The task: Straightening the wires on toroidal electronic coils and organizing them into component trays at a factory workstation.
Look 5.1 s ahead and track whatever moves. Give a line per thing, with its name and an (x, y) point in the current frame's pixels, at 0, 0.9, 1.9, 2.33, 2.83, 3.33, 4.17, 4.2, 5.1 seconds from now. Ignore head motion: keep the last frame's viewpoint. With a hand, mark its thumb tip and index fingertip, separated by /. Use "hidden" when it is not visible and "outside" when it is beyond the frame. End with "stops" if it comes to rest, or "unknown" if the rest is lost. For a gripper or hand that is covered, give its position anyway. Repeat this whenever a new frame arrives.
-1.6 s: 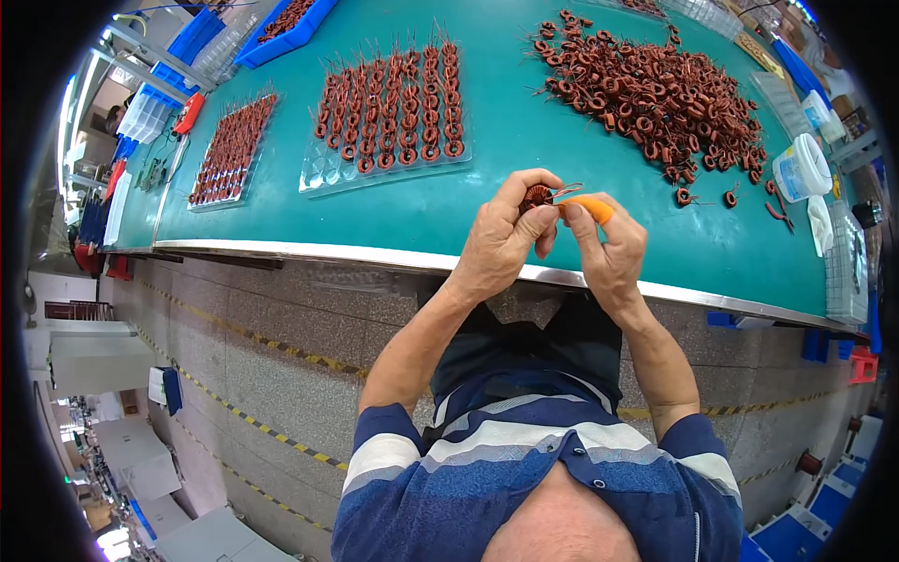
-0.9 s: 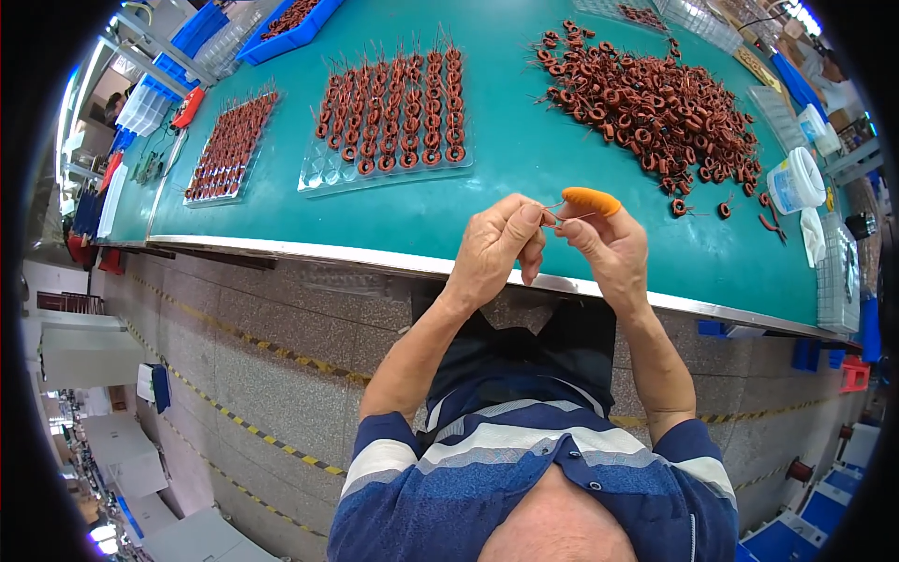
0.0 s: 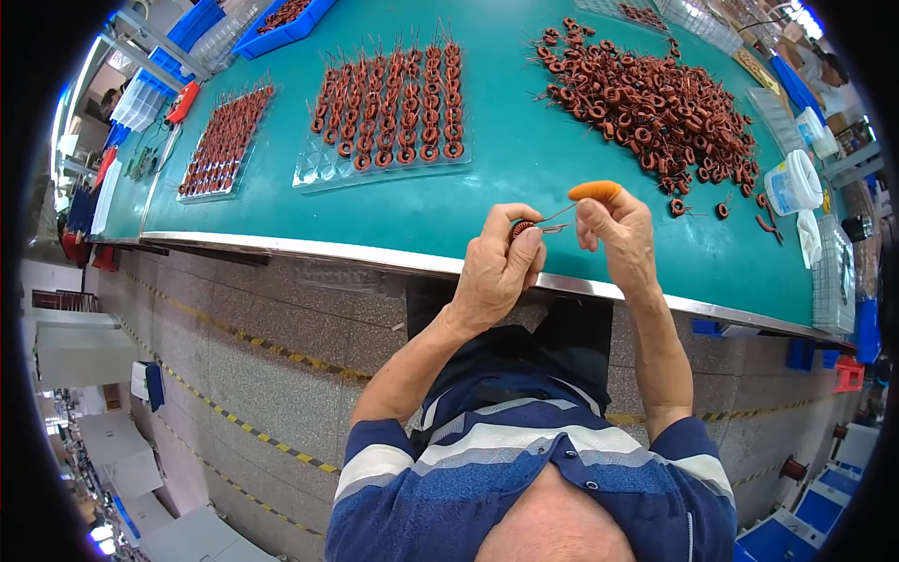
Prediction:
copper-wound toroidal coil: (524, 230) (528, 243) (517, 232) (526, 240) (518, 227) (501, 238) hidden hidden hidden
left hand: (536, 230)/(537, 220) (535, 239)/(543, 233) (532, 232)/(529, 222) (537, 258)/(538, 225) (515, 225)/(528, 218) (507, 233)/(521, 227) (337, 160)/(335, 157) (337, 160)/(335, 157) (377, 169)/(372, 159)
right hand: (575, 201)/(570, 202) (565, 236)/(559, 216) (565, 230)/(563, 232) (560, 223)/(556, 238) (551, 217)/(553, 228) (550, 204)/(539, 216) (616, 206)/(614, 201) (617, 200)/(615, 194) (586, 139)/(587, 120)

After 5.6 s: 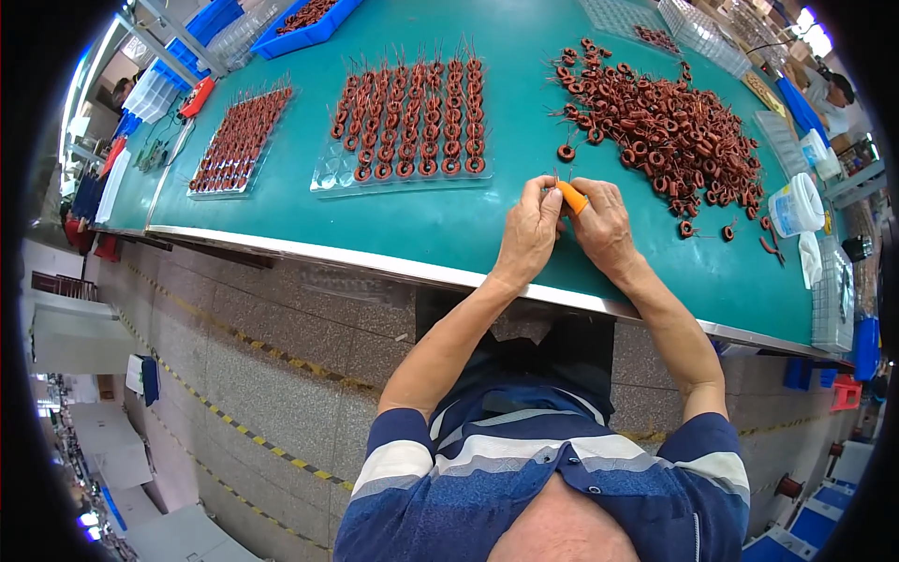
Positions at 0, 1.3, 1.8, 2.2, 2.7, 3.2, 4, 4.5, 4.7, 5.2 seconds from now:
copper-wound toroidal coil: hidden (545, 169) (544, 169) (565, 165) hidden hidden (554, 192) (571, 210) (574, 209) (543, 210)
left hand: (558, 189)/(553, 183) (565, 180)/(567, 164) (554, 172)/(556, 159) (569, 165)/(570, 150) (571, 162)/(569, 170) (536, 152)/(540, 158) (569, 193)/(573, 181) (566, 194)/(578, 215) (569, 202)/(578, 211) (556, 206)/(555, 207)
right hand: (570, 209)/(569, 190) (577, 161)/(567, 166) (573, 179)/(579, 181) (583, 172)/(588, 174) (601, 164)/(593, 167) (597, 159)/(573, 166) (613, 173)/(592, 182) (616, 179)/(606, 188) (618, 185)/(607, 187) (616, 175)/(604, 175)

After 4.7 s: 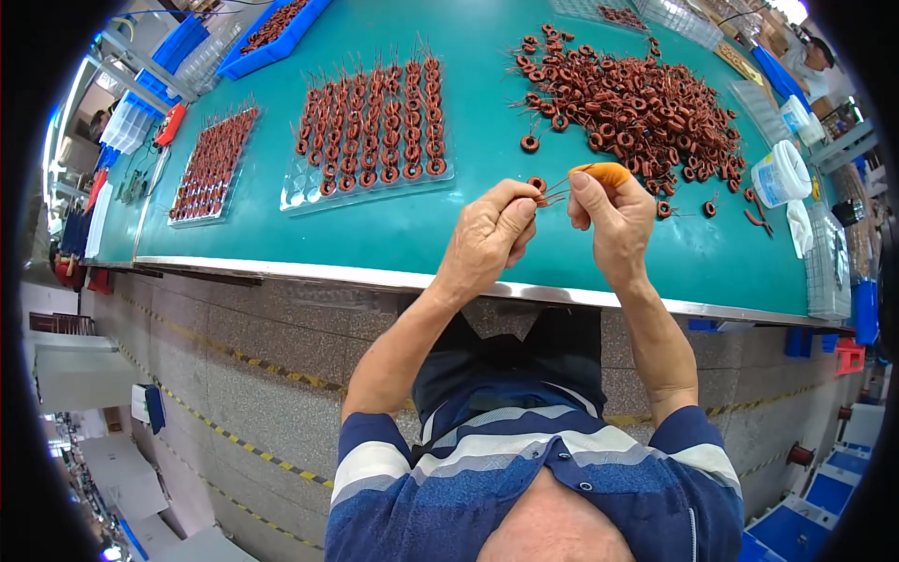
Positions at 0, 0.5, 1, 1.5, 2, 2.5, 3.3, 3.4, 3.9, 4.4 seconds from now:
copper-wound toroidal coil: (537, 202) (501, 208) (515, 215) (522, 229) (534, 226) (492, 235) (469, 212) hidden hidden hidden
left hand: (530, 197)/(542, 204) (516, 202)/(518, 203) (530, 224)/(524, 193) (526, 253)/(528, 220) (549, 251)/(539, 214) (506, 225)/(515, 212) (489, 204)/(503, 194) (493, 215)/(507, 206) (380, 197)/(378, 184) (292, 165)/(296, 160)
right hand: (580, 174)/(570, 176) (578, 163)/(568, 163) (549, 186)/(543, 206) (545, 199)/(543, 219) (567, 214)/(581, 229) (535, 217)/(536, 212) (518, 192)/(513, 186) (535, 184)/(526, 170) (570, 188)/(557, 183) (546, 204)/(549, 176)

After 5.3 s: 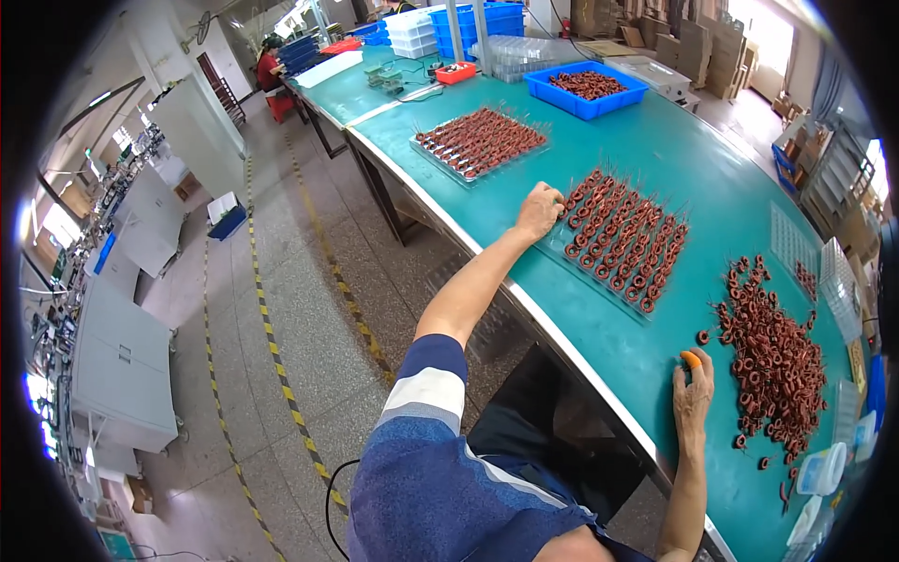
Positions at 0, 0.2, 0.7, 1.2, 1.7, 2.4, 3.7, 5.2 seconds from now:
copper-wound toroidal coil: (685, 365) (680, 363) (661, 357) (668, 368) (658, 363) (645, 356) (653, 361) (636, 376)
left hand: (561, 206)/(560, 199) (597, 221)/(592, 207) (671, 361)/(669, 357) (666, 365)/(674, 371) (672, 361)/(675, 374) (655, 360)/(655, 365) (652, 377)/(661, 364) (638, 388)/(642, 381)
right hand: (683, 371)/(687, 357) (704, 363)/(702, 353) (684, 367)/(677, 352) (686, 372)/(689, 366) (673, 382)/(683, 381) (679, 368)/(678, 363) (691, 375)/(670, 374) (657, 376)/(658, 377)

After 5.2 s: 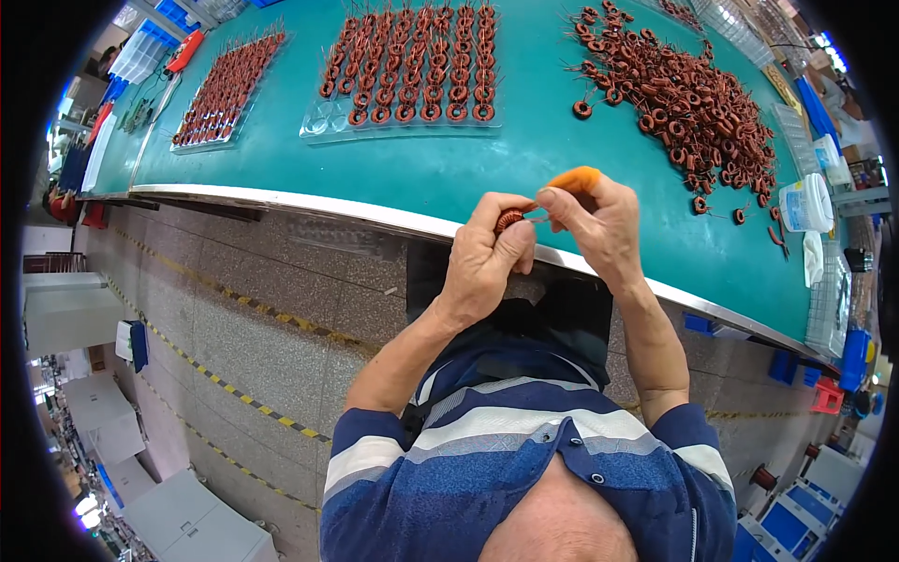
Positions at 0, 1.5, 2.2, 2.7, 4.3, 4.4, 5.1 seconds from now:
copper-wound toroidal coil: (510, 222) (499, 221) (493, 222) (491, 225) (349, 98) (351, 97) (343, 104)
copper-wound toroidal coil: (582, 108) (582, 108) (582, 108) (582, 108) (582, 108) (582, 108) (508, 175)
left hand: (529, 225)/(533, 210) (513, 238)/(507, 219) (496, 222)/(505, 212) (485, 219)/(497, 213) (351, 93)/(349, 89) (352, 93)/(351, 88) (499, 159)/(507, 153)
right hand: (547, 196)/(550, 192) (530, 210)/(533, 217) (528, 219)/(530, 200) (511, 214)/(546, 152) (589, 123)/(600, 92) (587, 121)/(597, 90) (516, 185)/(517, 152)

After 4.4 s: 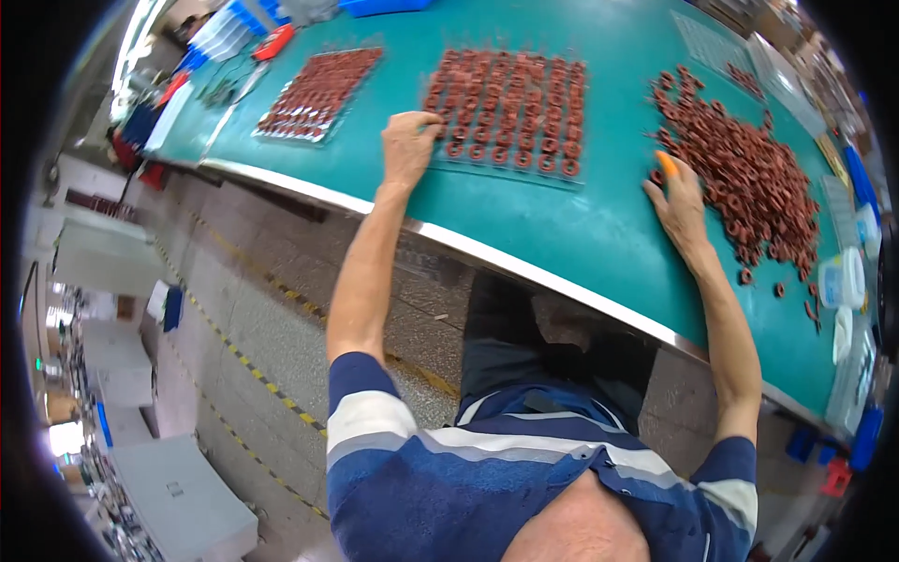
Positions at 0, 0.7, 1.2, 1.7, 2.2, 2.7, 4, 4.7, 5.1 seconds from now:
copper-wound toroidal coil: (657, 177) (586, 232) (585, 271) (592, 278) (591, 262) (589, 246) (587, 248) (578, 251) (584, 258)
left hand: (438, 125)/(437, 121) (575, 214)/(581, 210) (585, 241)/(599, 259) (600, 286)/(593, 259) (601, 263)/(614, 238) (608, 243)/(611, 236) (591, 244)/(594, 234) (587, 255)/(587, 230) (590, 261)/(591, 244)
right hand: (649, 184)/(660, 155) (587, 240)/(591, 211) (602, 259)/(608, 233) (605, 262)/(602, 266) (615, 266)/(624, 264) (622, 224)/(620, 239) (612, 236)/(616, 226) (611, 235)/(588, 247) (620, 242)/(604, 252)

